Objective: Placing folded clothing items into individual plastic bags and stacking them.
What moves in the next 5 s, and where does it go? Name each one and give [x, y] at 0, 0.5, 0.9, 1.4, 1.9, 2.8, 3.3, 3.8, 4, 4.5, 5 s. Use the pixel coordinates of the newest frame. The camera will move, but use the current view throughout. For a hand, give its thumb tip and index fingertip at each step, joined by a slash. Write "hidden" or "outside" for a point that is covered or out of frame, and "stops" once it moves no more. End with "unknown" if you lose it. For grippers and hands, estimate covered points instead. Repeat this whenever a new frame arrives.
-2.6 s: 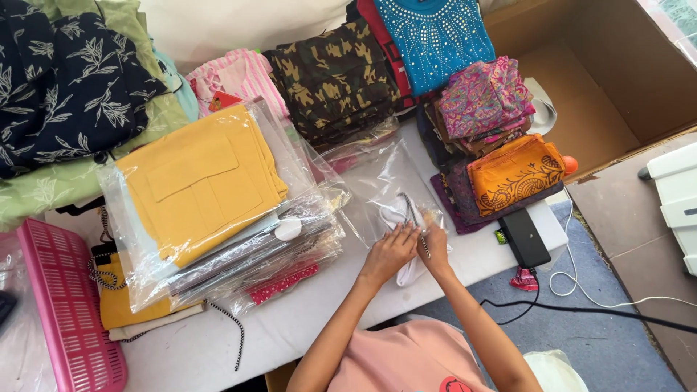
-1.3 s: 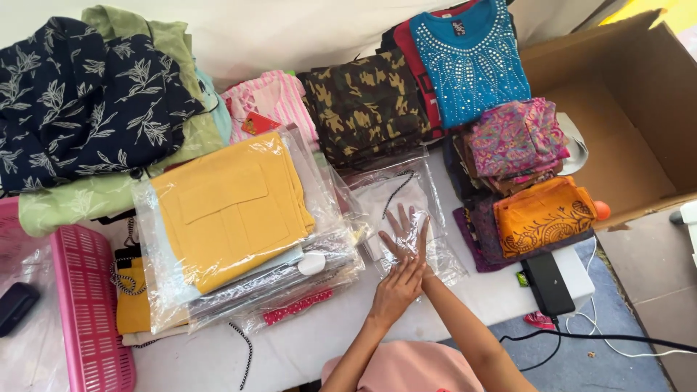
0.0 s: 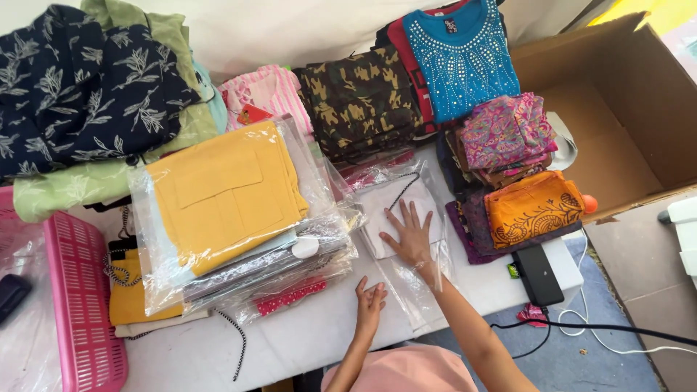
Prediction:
folded white garment with striped drawstring: [399, 215] [402, 217] [401, 215] [421, 233] [443, 253] [413, 269] [413, 255] [408, 268] [413, 270] [411, 258] [415, 250]
clear plastic bag: [407, 242] [409, 253] [408, 249] [439, 272] [451, 283] [418, 276] [418, 263] [413, 275] [417, 277] [413, 262] [417, 250]
left hand: [380, 287]/[366, 276] [369, 292]/[356, 276] [368, 268]/[366, 267] [377, 271]/[378, 268] [380, 279]/[373, 275] [375, 328]/[377, 334] [367, 294]/[371, 304] [365, 309]/[363, 301] [367, 297]/[381, 304] [374, 287]/[376, 292] [371, 282]/[369, 266]
right hand: [382, 236]/[388, 210] [448, 322]/[445, 316] [447, 247]/[459, 241] [494, 248]/[487, 248] [523, 244]/[527, 237] [483, 295]/[486, 293] [490, 259]/[479, 271] [481, 276]/[488, 287] [481, 273]/[491, 281] [467, 266]/[472, 245] [465, 275]/[477, 237]

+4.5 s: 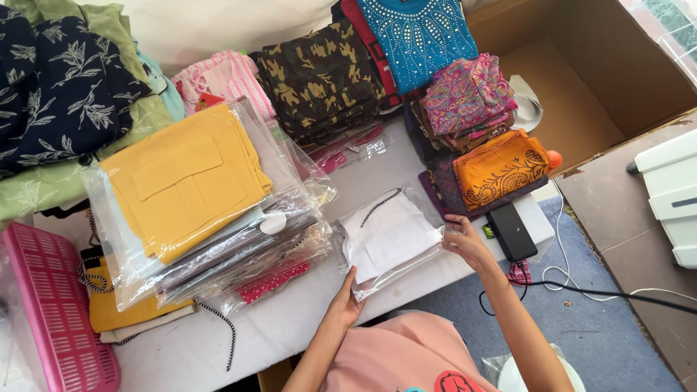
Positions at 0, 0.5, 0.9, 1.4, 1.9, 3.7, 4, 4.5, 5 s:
folded white garment with striped drawstring: [390, 236] [391, 227] [391, 246] [381, 240] [383, 242] [383, 244] [383, 244] [384, 243] [410, 226]
clear plastic bag: [392, 241] [392, 227] [392, 247] [383, 241] [387, 244] [387, 245] [387, 245] [387, 244] [410, 226]
left hand: [357, 269]/[360, 274] [352, 263]/[348, 249] [353, 260]/[348, 254] [370, 261]/[366, 242] [383, 251]/[362, 226] [381, 252]/[360, 228] [367, 258]/[363, 240] [348, 264]/[329, 264] [372, 265]/[365, 253]
right hand: [443, 237]/[446, 217] [440, 245]/[448, 207] [428, 237]/[437, 225] [401, 230]/[402, 211] [384, 240]/[391, 213] [375, 372]/[376, 356] [369, 273]/[370, 259] [426, 235]/[437, 230] [451, 238]/[458, 222]

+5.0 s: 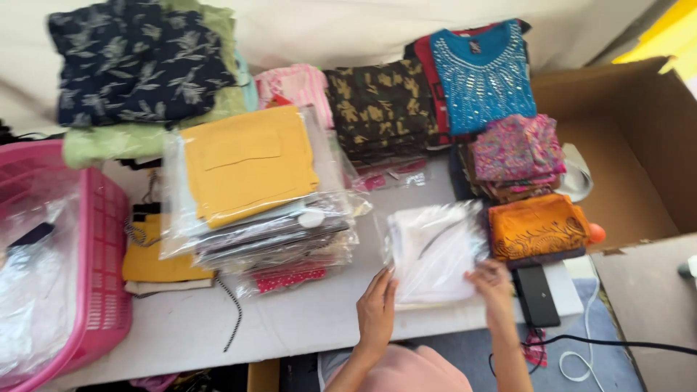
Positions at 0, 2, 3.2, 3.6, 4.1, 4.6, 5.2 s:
folded white garment with striped drawstring: [436, 254] [238, 141] [262, 153] stops
clear plastic bag: [436, 254] [248, 142] [264, 157] stops
clear plastic bag: hidden hidden outside [227, 290] [413, 217] [411, 234] [413, 234]
left hand: [391, 280]/[387, 268] [65, 251]/[41, 244] [136, 260]/[126, 259] [351, 289]/[345, 279] [402, 293]/[408, 277] [427, 274]/[420, 244] [419, 267]/[392, 242]
right hand: [474, 277]/[484, 263] [249, 165]/[233, 142] [281, 205]/[274, 193] [347, 215]/[349, 195] [461, 251]/[462, 247] [444, 266]/[460, 246] [414, 247]/[415, 223]

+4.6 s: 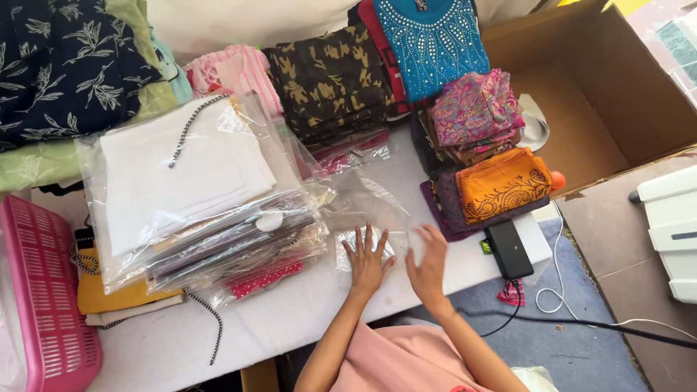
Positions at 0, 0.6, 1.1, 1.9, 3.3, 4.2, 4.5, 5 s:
folded mustard garment with striped drawstring: [107, 285] [107, 285] [107, 285] [89, 275] [379, 255] [381, 256] [390, 252] [371, 227]
clear plastic bag: [372, 223] [375, 223] [371, 212] [380, 226] [366, 203] stops
left hand: [395, 259]/[385, 230] [387, 253]/[357, 232] [170, 307]/[146, 301] [144, 277]/[146, 268] [384, 272]/[376, 260] [368, 275]/[367, 262] [393, 284]/[394, 270] [360, 252]/[367, 253]
right hand: [410, 251]/[422, 230] [380, 233]/[378, 208] [370, 231]/[381, 200] [376, 232]/[391, 204] [394, 233]/[395, 225] [395, 241]/[397, 232] [395, 239]/[397, 228] [406, 238]/[407, 234]

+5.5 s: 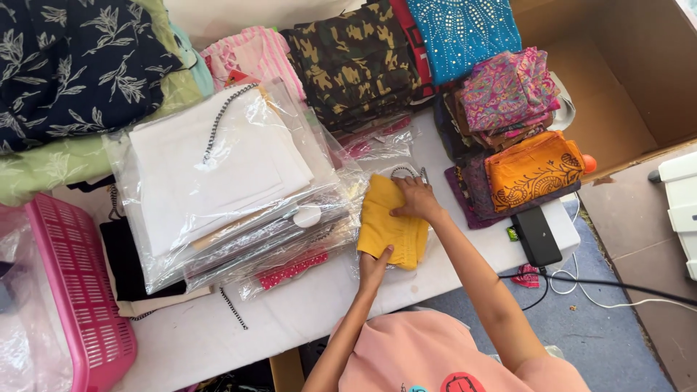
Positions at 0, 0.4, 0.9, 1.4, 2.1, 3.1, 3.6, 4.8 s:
folded mustard garment with striped drawstring: [392, 222] [393, 225] [395, 224] [403, 221] [430, 252] [413, 227] [391, 216] [392, 212]
left hand: [391, 246]/[380, 238] [386, 241]/[369, 231] [391, 240]/[364, 228] [382, 220]/[395, 218] [398, 239]/[402, 224] [416, 241]/[417, 214] [388, 240]/[382, 216] [381, 246]/[386, 221]
right hand: [390, 214]/[393, 175] [400, 212]/[401, 189] [400, 213]/[399, 188] [403, 236]/[405, 203] [444, 260]/[438, 232] [418, 230]/[420, 217] [401, 224]/[410, 204] [385, 242]/[379, 219]

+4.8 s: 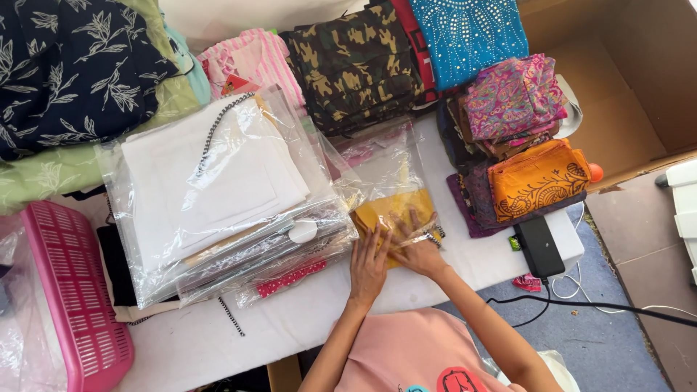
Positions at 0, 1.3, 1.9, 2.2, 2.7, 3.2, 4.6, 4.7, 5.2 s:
folded mustard garment with striped drawstring: [394, 221] [387, 207] [376, 187] [378, 182] [402, 199] [390, 193] [391, 192] [390, 190] [422, 233]
clear plastic bag: [387, 191] [383, 183] [379, 187] [381, 199] [404, 223] [400, 224] [401, 223] [401, 223] [432, 254]
left hand: [383, 255]/[388, 230] [399, 237]/[411, 215] [404, 241]/[414, 220] [385, 268]/[364, 249] [371, 276]/[355, 263] [369, 265]/[358, 256] [368, 248]/[367, 244] [370, 247]/[368, 241] [374, 257]/[374, 246]
right hand: [387, 251]/[381, 228] [422, 279]/[425, 254] [372, 218]/[374, 194] [391, 211]/[396, 187] [402, 240]/[397, 215] [392, 226]/[387, 209] [439, 210]/[449, 196] [437, 212]/[450, 202] [489, 223]/[482, 223]

